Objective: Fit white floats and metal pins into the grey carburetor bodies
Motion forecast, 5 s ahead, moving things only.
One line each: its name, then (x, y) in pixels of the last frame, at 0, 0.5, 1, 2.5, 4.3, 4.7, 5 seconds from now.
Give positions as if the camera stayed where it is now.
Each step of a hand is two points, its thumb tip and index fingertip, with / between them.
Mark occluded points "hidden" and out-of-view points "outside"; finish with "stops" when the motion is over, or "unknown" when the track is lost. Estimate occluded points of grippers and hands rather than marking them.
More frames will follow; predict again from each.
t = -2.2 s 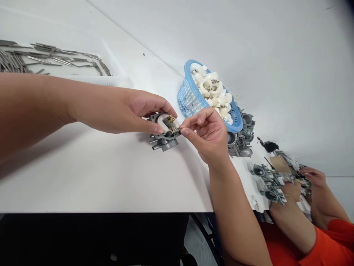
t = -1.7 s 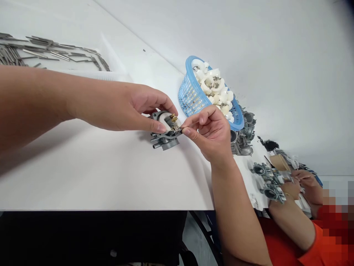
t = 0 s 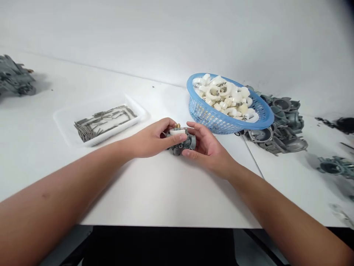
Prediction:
left hand: (188, 135)/(178, 136) (194, 141)/(189, 139) (193, 141)/(187, 138) (191, 149)/(191, 135) (188, 151)/(189, 136) (188, 149)/(189, 135) (187, 145)/(191, 133)
right hand: (182, 152)/(186, 124) (185, 154)/(185, 135) (184, 157)/(187, 136) (180, 156)/(188, 132) (194, 141)/(196, 146) (195, 139)/(199, 145) (194, 141)/(196, 145)

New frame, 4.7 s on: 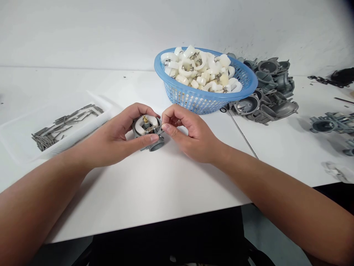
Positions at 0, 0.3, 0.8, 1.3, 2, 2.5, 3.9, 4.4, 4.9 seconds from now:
thin metal pin: (159, 128) (155, 129) (148, 137) (148, 137) (156, 130) (156, 129) (155, 128) (155, 132) (153, 133)
right hand: (162, 126)/(168, 131) (159, 127)/(165, 132) (155, 139)/(161, 143) (158, 137)/(159, 143) (159, 131)/(162, 134) (159, 130)/(162, 136) (155, 129)/(161, 131) (158, 132)/(162, 135) (155, 134)/(160, 137)

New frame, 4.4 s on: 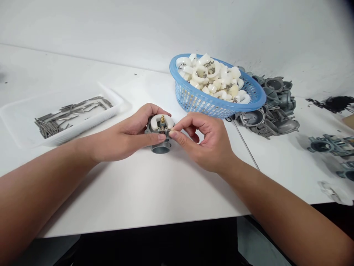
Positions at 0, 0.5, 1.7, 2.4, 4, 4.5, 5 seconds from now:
grey carburetor body with white float: (161, 133) (158, 134) (158, 128) (154, 129) hidden hidden hidden
thin metal pin: (168, 132) (165, 134) (180, 127) (178, 135) hidden hidden hidden
left hand: (166, 134)/(171, 123) (164, 137)/(173, 121) (168, 130)/(169, 115) (163, 139)/(168, 118) unknown
right hand: (170, 133)/(174, 137) (167, 135)/(172, 138) (187, 130)/(189, 133) (183, 138)/(183, 131) (105, 108)/(100, 110) (87, 117)/(91, 118) (43, 74)/(60, 78)

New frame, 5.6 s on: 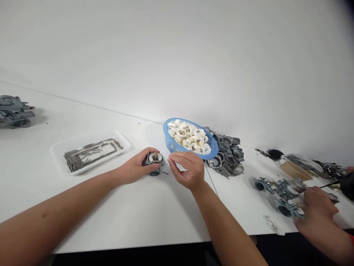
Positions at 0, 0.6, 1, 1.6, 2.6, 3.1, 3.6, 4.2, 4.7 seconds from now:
thin metal pin: hidden (164, 157) (161, 162) (158, 164) (157, 165) stops
right hand: (171, 160)/(168, 161) (165, 159)/(161, 158) (164, 164)/(162, 168) (160, 165)/(159, 169) (158, 166)/(160, 172) stops

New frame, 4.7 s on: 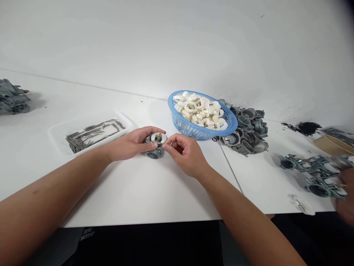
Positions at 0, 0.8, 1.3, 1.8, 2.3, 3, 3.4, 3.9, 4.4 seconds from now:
right hand: (163, 146)/(166, 150) (162, 147)/(165, 151) (164, 148)/(164, 152) (165, 150)/(164, 153) (167, 147)/(162, 149) (164, 147)/(161, 151) (153, 163)/(162, 129) (150, 165)/(164, 127) (150, 169)/(165, 126)

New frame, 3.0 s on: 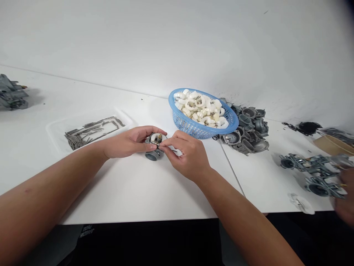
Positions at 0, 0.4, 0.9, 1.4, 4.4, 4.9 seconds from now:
grey carburetor body with white float: (155, 146) (158, 144) (159, 145) (162, 146) (298, 179) (296, 179)
right hand: (165, 145)/(161, 149) (153, 161)/(162, 126) (150, 162)/(165, 125) (150, 167)/(165, 124) (284, 176)/(307, 178) (285, 177)/(298, 174)

